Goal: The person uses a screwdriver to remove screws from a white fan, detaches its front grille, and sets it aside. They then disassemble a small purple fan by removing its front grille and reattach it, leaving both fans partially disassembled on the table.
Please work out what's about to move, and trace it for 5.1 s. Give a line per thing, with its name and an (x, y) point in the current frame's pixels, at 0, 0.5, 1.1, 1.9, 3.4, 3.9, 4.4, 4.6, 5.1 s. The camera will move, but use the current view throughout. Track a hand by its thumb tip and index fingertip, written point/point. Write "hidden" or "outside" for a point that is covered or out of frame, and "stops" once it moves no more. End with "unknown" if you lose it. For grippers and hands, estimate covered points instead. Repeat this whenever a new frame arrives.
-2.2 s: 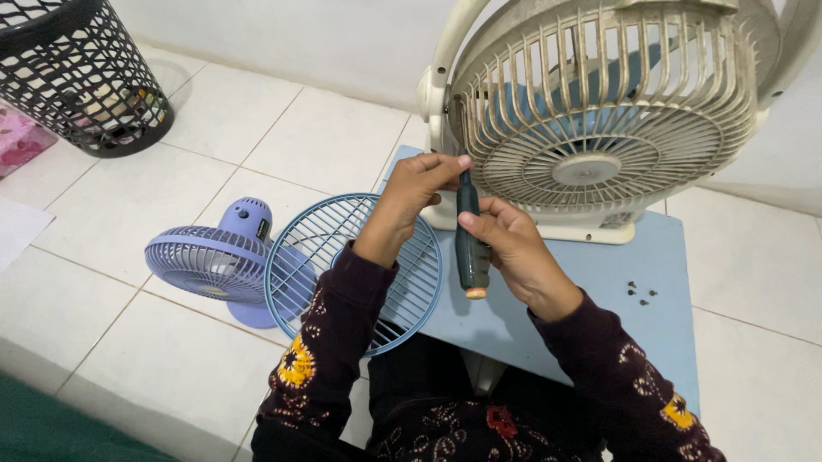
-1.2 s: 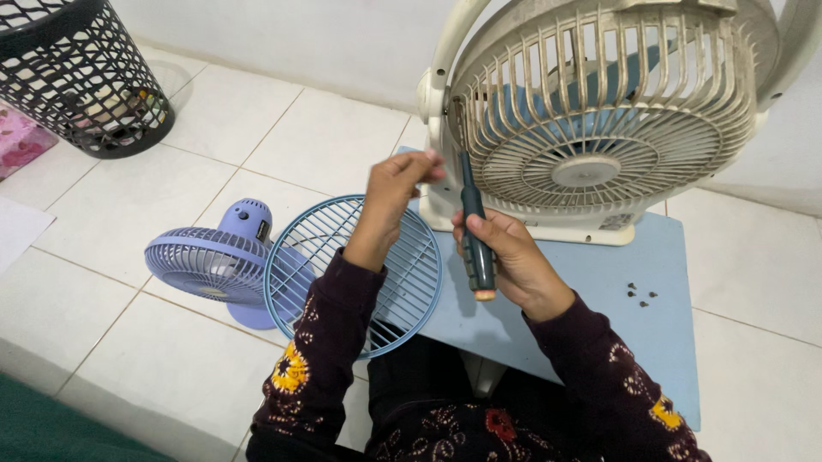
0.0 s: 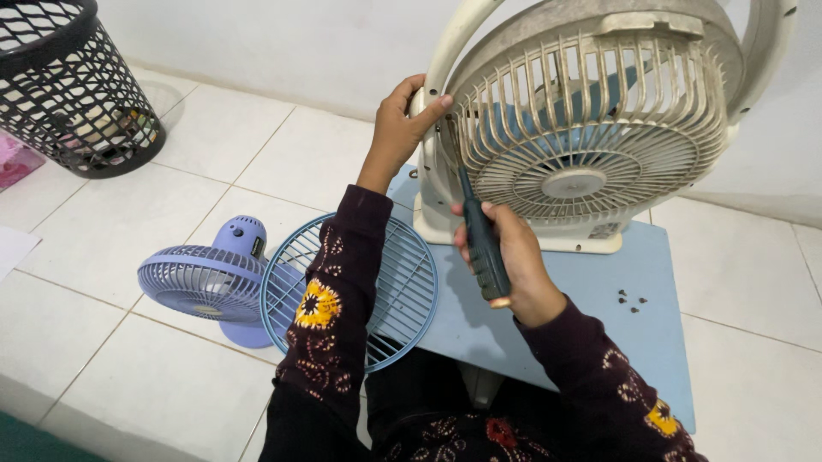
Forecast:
left hand: (448, 99)/(440, 83) (447, 100)/(438, 84) (447, 100)/(440, 83) (445, 103)/(437, 83) (425, 148)/(436, 121) (429, 146)/(442, 119) stops
right hand: (488, 205)/(456, 211) (447, 211)/(449, 217) (455, 211)/(453, 225) (464, 205)/(447, 207) (456, 199)/(450, 207) (470, 194)/(448, 199) (453, 199)/(457, 198) (451, 204)/(447, 198) (463, 194)/(443, 195)

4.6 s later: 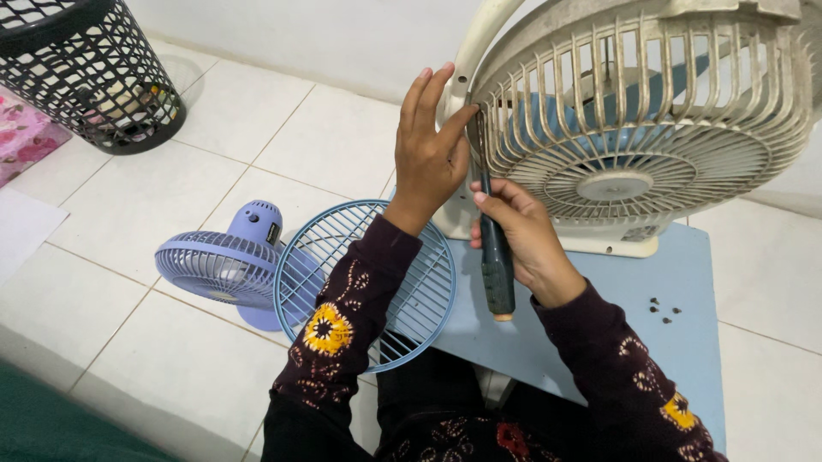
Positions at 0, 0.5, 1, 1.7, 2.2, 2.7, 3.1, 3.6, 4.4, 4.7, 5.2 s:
dark green screwdriver with orange cap: (491, 226) (490, 224) (494, 224) (513, 268) (539, 291) (543, 294) (550, 300) (612, 324) (746, 375) (739, 373) (738, 374)
small dark screw: hidden hidden hidden hidden hidden (476, 113) (470, 141) (524, 226) (656, 294) (694, 313) hidden
left hand: (454, 132)/(473, 107) (456, 134)/(476, 106) (457, 132)/(469, 107) (471, 123)/(474, 104) (473, 114)/(471, 100) (474, 118)/(465, 110) (467, 147)/(462, 139) (521, 232)/(520, 221) (695, 321)/(701, 312) (689, 316)/(698, 310) (685, 319)/(694, 309)
right hand: (480, 199)/(474, 192) (493, 188)/(470, 189) (481, 190)/(480, 185) (504, 249)/(500, 240) (532, 275)/(527, 264) (535, 277)/(530, 267) (545, 283)/(539, 272) (609, 305)/(603, 295) (763, 358)/(756, 351) (752, 353)/(746, 346) (752, 354)/(746, 345)

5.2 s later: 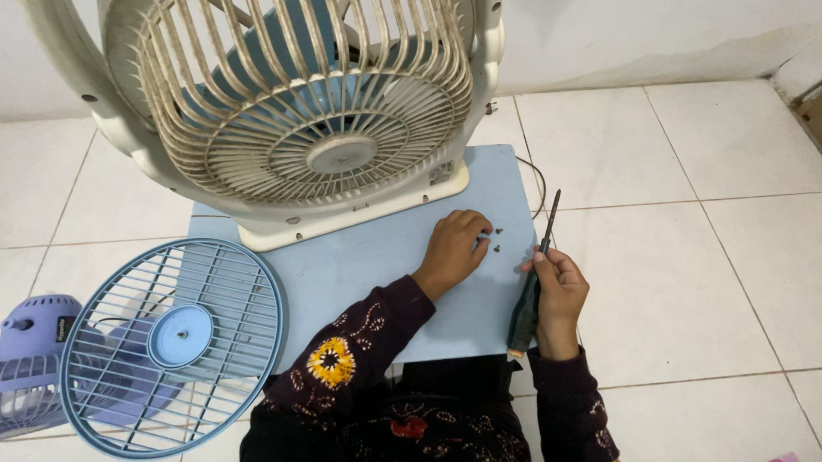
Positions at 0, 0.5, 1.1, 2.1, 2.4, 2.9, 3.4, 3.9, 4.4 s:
dark green screwdriver with orange cap: (536, 275) (534, 274) (482, 260) (379, 210) (363, 202) (365, 205) (357, 217) (362, 237) (356, 238)
large white fan: (303, 96) (303, 96) (303, 96) (287, 73) (282, 78) (283, 86) (288, 99) (294, 115) (290, 117)
dusty white fan front grille: (315, 105) (315, 105) (315, 105) (303, 99) (298, 109) (295, 118) (303, 144) (304, 168) (292, 166)
left hand: (486, 244)/(488, 233) (491, 245)/(493, 231) (356, 240)/(349, 221) (231, 69)/outside (238, 96)/outside (268, 97)/outside (319, 126)/(201, 37) (334, 158)/(227, 87) (307, 160)/(219, 89)
right hand: (538, 254)/(535, 247) (536, 253)/(533, 247) (487, 227)/(461, 223) (367, 186)/(349, 175) (350, 178)/(338, 165) (351, 182)/(340, 164) (340, 211)/(352, 191) (367, 214)/(342, 215) (343, 226)/(346, 204)

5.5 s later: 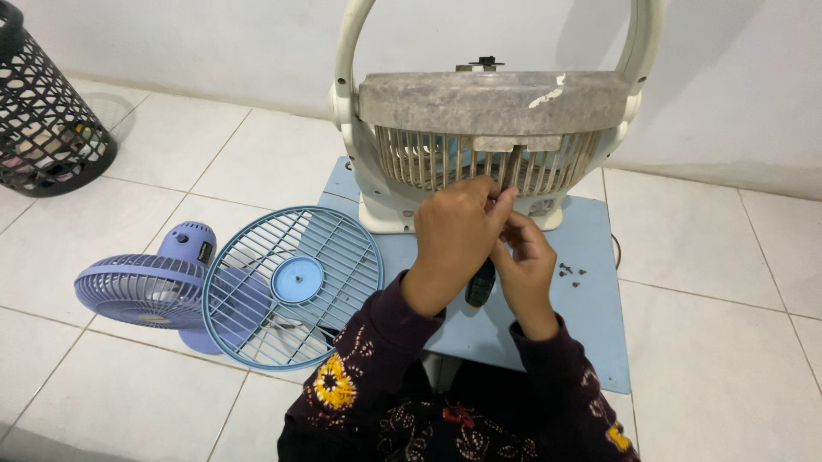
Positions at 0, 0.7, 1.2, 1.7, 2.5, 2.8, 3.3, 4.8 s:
dark green screwdriver with orange cap: (493, 237) (514, 237) (514, 234) (519, 238) (518, 234) (519, 235) (510, 235) (504, 238)
left hand: (514, 193)/(492, 198) (525, 224)/(514, 216) (518, 219)/(516, 211) (530, 239)/(521, 224) (516, 239)/(520, 226) (522, 244)/(521, 231) (508, 237)/(519, 227) (505, 224)/(519, 218)
right hand: (489, 234)/(497, 209) (495, 267)/(525, 243) (521, 283)/(511, 255) (501, 286)/(527, 259) (507, 300)/(521, 269) (498, 295)/(533, 268) (499, 298)/(510, 266) (501, 290)/(503, 260)

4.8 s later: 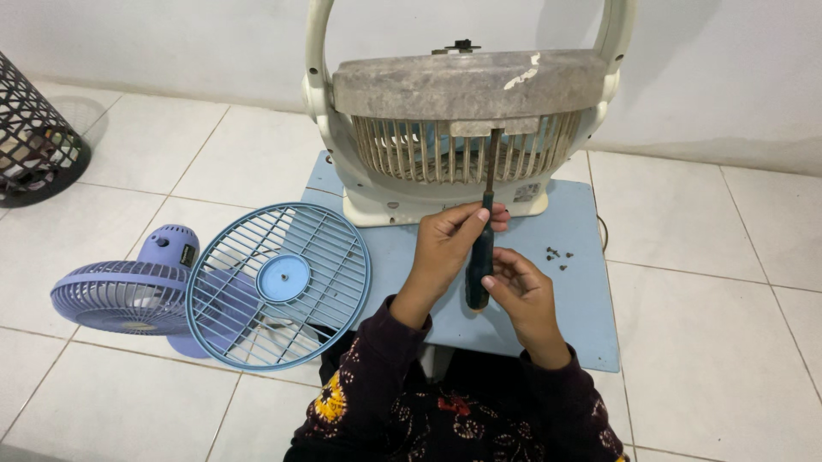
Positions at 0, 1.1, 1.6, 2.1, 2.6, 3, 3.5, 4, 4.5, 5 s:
dark green screwdriver with orange cap: (485, 226) (496, 226) (486, 224) (491, 227) (496, 228) (504, 229) (502, 235) (536, 255) (619, 244) (585, 258)
left hand: (485, 212)/(498, 205) (501, 214)/(494, 204) (488, 206)/(496, 197) (497, 210)/(492, 199) (492, 206)/(498, 195) (467, 191)/(463, 175) (432, 233)/(435, 221) (439, 265)/(444, 251) (501, 258)/(504, 258) (535, 252)/(537, 252)
right hand: (486, 278)/(487, 249) (477, 278)/(497, 250) (485, 277)/(482, 247) (461, 281)/(487, 253) (482, 272)/(500, 245) (488, 271)/(514, 250) (488, 274)/(514, 253) (515, 284)/(536, 270) (595, 264)/(612, 262) (573, 271)/(592, 269)

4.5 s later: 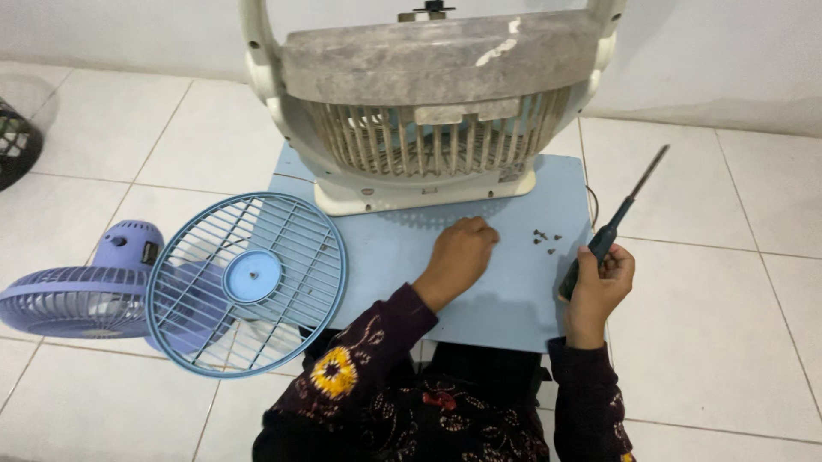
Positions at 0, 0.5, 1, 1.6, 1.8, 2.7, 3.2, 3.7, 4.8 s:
dark green screwdriver with orange cap: (611, 226) (575, 240) (570, 240) (565, 245) (565, 245) (565, 245) (565, 245) (565, 245) hidden
dusty white fan front grille: (439, 136) (439, 136) (439, 136) (439, 136) (439, 136) (432, 139) (435, 140) (436, 162) (437, 166)
left hand: (488, 243)/(491, 243) (523, 235)/(526, 235) (525, 237)/(526, 229) (416, 215)/(419, 202) (334, 182)/(329, 164) (340, 118)/(297, 68) (332, 131)/(297, 80) (336, 154)/(306, 106) (355, 166)/(322, 134)
right hand: (586, 246)/(603, 244) (563, 254)/(582, 251) (561, 252)/(582, 244) (570, 221)/(591, 200) (561, 177)/(572, 158) (540, 115)/(591, 79) (527, 124)/(587, 85) (518, 153)/(567, 102) (517, 156)/(566, 105)

